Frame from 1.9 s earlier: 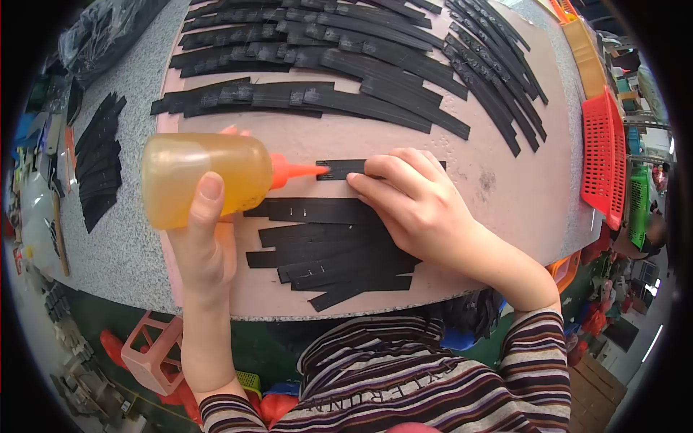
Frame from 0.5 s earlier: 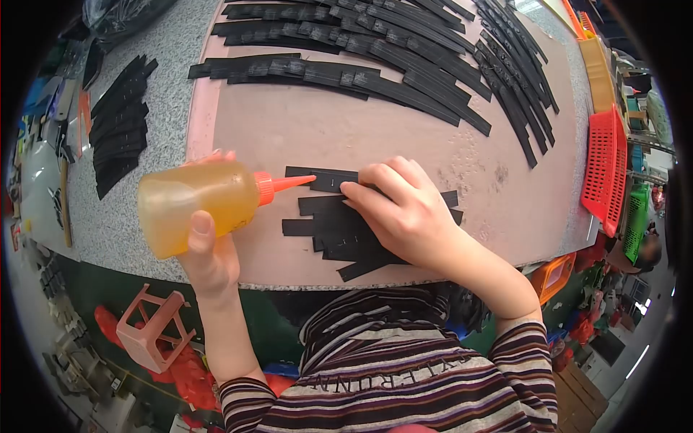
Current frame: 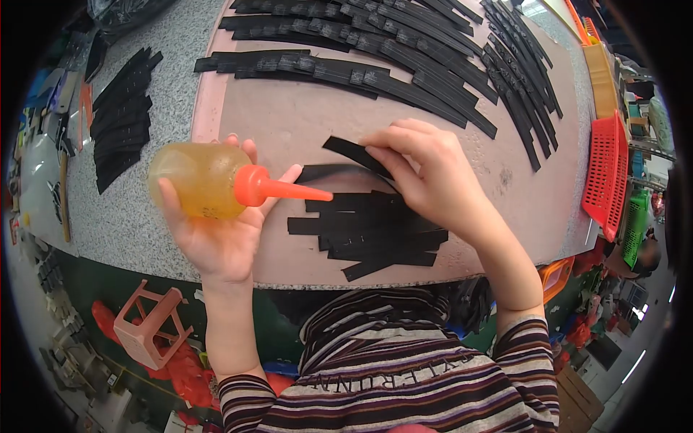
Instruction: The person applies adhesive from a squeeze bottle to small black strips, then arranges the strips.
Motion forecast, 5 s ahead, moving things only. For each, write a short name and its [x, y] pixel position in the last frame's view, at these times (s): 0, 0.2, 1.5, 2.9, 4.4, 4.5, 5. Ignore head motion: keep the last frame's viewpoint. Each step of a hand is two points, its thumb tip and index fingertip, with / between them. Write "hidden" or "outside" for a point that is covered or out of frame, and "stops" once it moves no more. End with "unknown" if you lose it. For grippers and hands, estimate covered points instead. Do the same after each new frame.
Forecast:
glue squeeze bottle with orange nozzle: [206, 182] [186, 187] [155, 206] [167, 221] [156, 214] [155, 212] [192, 235]
black strip: hidden hidden hidden [346, 176] [545, 42] [537, 44] hidden
left hand: [155, 190]/[207, 138] [136, 202]/[183, 140] [119, 221]/[143, 164] [137, 240]/[155, 181] [129, 229]/[153, 174] [127, 229]/[152, 172] [179, 254]/[178, 189]
right hand: [379, 152]/[373, 147] [373, 143]/[369, 139] [387, 174]/[388, 159] [364, 176]/[351, 161] [546, 40]/[546, 41] [547, 42]/[551, 45] [377, 229]/[360, 212]

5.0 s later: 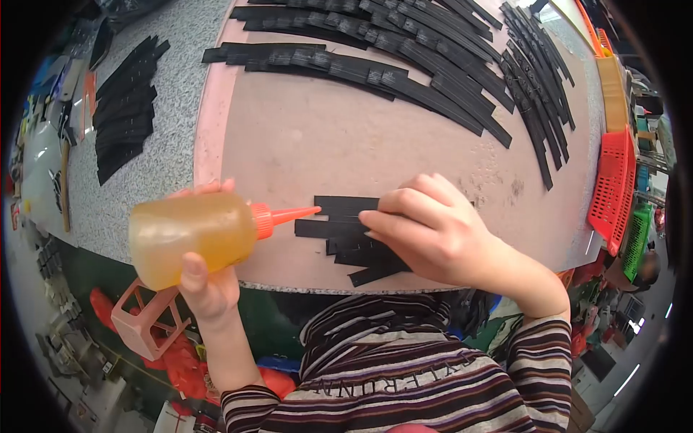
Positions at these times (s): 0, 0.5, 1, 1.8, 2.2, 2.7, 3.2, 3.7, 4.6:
glue squeeze bottle with orange nozzle: [195, 236] [213, 228] [144, 233] [275, 131] [430, 163] [330, 129] [250, 135] [237, 120] [425, 106]
black strip: [374, 207] [368, 205] [497, 53] [445, 193] [475, 202] [430, 149] [441, 134] [556, 62] hidden
black strip: hidden hidden [421, 103] [441, 160] [448, 188] [478, 167] [478, 167] [478, 167] [473, 165]
left hand: [181, 257]/[181, 186] [217, 240]/[201, 172] [118, 254]/[133, 192] [208, 129]/[286, 80] [393, 140]/[445, 131] [241, 111]/[337, 61] [185, 146]/[276, 77] [188, 124]/[256, 74] [460, 114]/[405, 60]
right hand: [388, 236]/[372, 220] [377, 226]/[357, 209] [544, 59]/[541, 63] [485, 184]/[491, 161] [509, 221]/[515, 208] [508, 175]/[513, 166] [499, 144]/[501, 136] [564, 59]/[564, 59] [487, 188]/[488, 167]

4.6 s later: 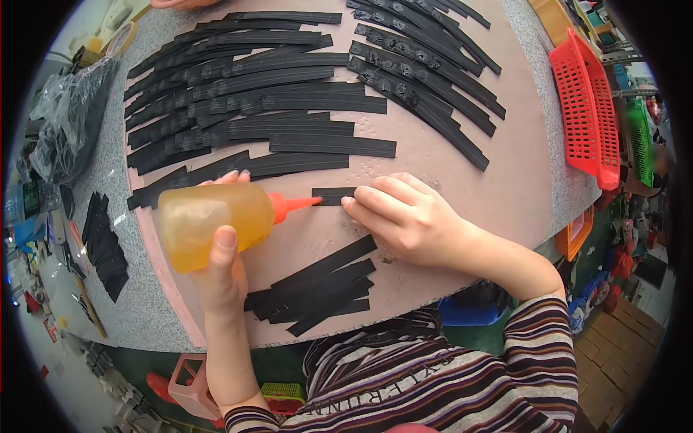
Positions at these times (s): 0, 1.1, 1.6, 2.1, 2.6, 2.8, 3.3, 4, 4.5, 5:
glue squeeze bottle with orange nozzle: [217, 222] [144, 292] [166, 342] [198, 339] [183, 311] [183, 302] [157, 319] [155, 308] [154, 312] [179, 340]
black strip: [357, 196] [448, 5] hidden hidden hidden hidden hidden hidden hidden hidden
black strip: hidden hidden [293, 310] [283, 266] [290, 253] [291, 251] [294, 252] [408, 7] outside hidden
black strip: hidden hidden hidden [335, 284] [318, 291] [318, 291] [318, 291] hidden hidden [326, 288]
left hand: [228, 224]/[206, 175] [125, 309]/[135, 263] [150, 365]/[150, 319] [174, 347]/[194, 312] [184, 321]/[164, 275] [183, 313]/[167, 270] [145, 338]/[146, 290] [142, 323]/[147, 277] [140, 328]/[145, 283] [166, 363]/[163, 310]
right hand: [372, 219]/[356, 202] outside [313, 318]/[297, 313] [286, 274]/[293, 263] [300, 285]/[277, 269] [299, 284]/[277, 269] [305, 262]/[296, 245] [407, 10]/[406, 9] outside [312, 311]/[300, 305]

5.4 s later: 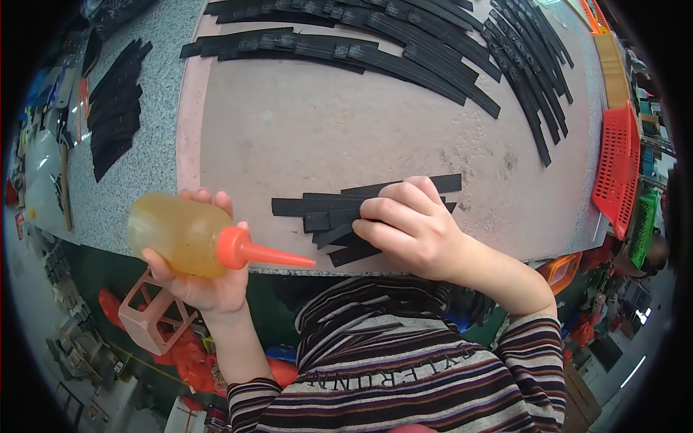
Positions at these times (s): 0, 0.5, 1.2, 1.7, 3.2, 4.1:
glue squeeze bottle with orange nozzle: [186, 236] [223, 220] [257, 146] [201, 160] [190, 234] [194, 245]
black strip: [363, 226] [397, 144] [403, 150] [391, 151] hidden hidden
left hand: [141, 260]/[181, 189] [167, 232]/[224, 175] [266, 150]/[247, 96] [179, 173]/[199, 115] [176, 261]/[177, 183] [150, 265]/[196, 200]
right hand: [375, 239]/[374, 228] [427, 158]/[421, 143] [410, 182]/[412, 152] [426, 157]/[429, 138] [399, 246]/[384, 223] [392, 230]/[383, 205]

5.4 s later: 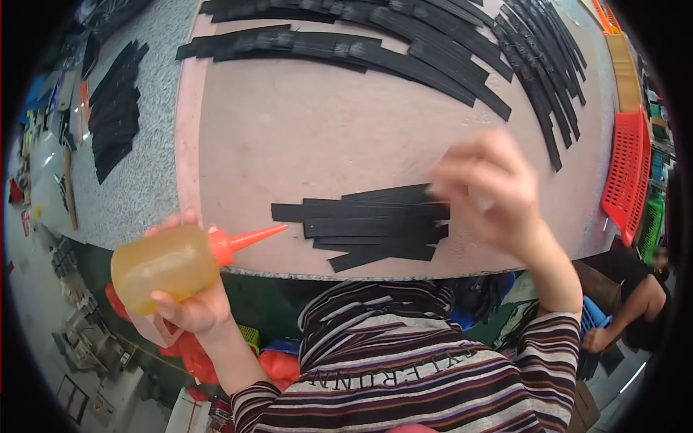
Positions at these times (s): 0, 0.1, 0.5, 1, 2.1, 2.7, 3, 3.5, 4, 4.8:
glue squeeze bottle with orange nozzle: [168, 267] [185, 271] [200, 256] [175, 266] [172, 244] [209, 266] [210, 264] [196, 241] [182, 237] [160, 256]
black strip: [368, 227] [363, 228] [357, 230] [352, 230] [587, 63] hidden hidden hidden hidden hidden
black strip: hidden hidden hidden hidden [368, 231] [363, 228] [362, 228] [362, 226] [589, 55] hidden
black strip: [300, 212] [300, 212] [300, 212] [300, 212] [300, 212] [300, 212] [300, 212] [325, 215] [324, 208] [304, 202]
left hand: [151, 298]/[152, 225] [177, 298]/[166, 223] [202, 283]/[188, 211] [154, 295]/[164, 223] [141, 262]/[168, 208] [205, 290]/[193, 219] [205, 282]/[197, 215] [153, 258]/[184, 203] [150, 253]/[184, 198] [152, 271]/[145, 222]
right hand: [447, 189]/[444, 174] [391, 246]/[381, 229] [368, 248]/[353, 225] [361, 236]/[354, 222] [581, 41]/[583, 42] [373, 251]/[353, 227] [379, 256]/[347, 227] [370, 239]/[369, 227] [596, 52]/[591, 49] [326, 238]/[297, 219]

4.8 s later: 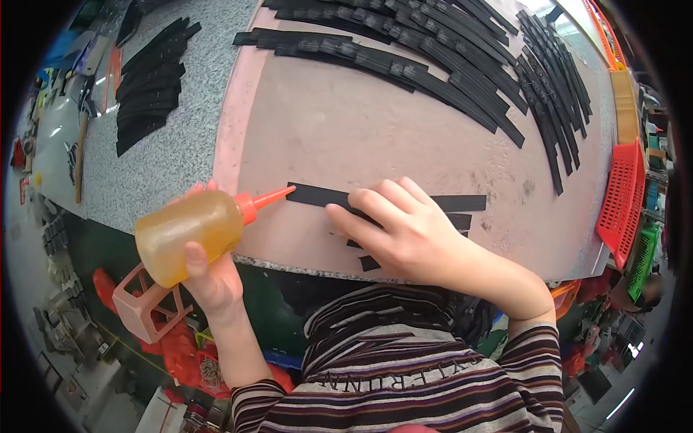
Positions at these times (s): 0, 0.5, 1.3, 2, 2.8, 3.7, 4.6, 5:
glue squeeze bottle with orange nozzle: [191, 234] [193, 225] [170, 225] [244, 225] [196, 229] [197, 222] [270, 216] [219, 207]
black strip: [346, 200] [340, 199] [589, 86] hidden hidden hidden hidden hidden
black strip: hidden hidden [386, 221] [388, 212] [400, 207] hidden hidden hidden
left hand: [183, 246]/[176, 197] [182, 234]/[184, 185] [146, 237]/[166, 185] [236, 237]/[232, 178] [170, 245]/[189, 190] [167, 241]/[194, 179] [245, 232]/[250, 169] [191, 219]/[220, 163]
right hand: [366, 235]/[345, 213] [353, 225]/[338, 205] [593, 84]/[591, 85] [414, 239]/[407, 220] [417, 229]/[425, 220] [575, 108]/[574, 107] [435, 231]/[435, 214] [447, 215]/[454, 201]

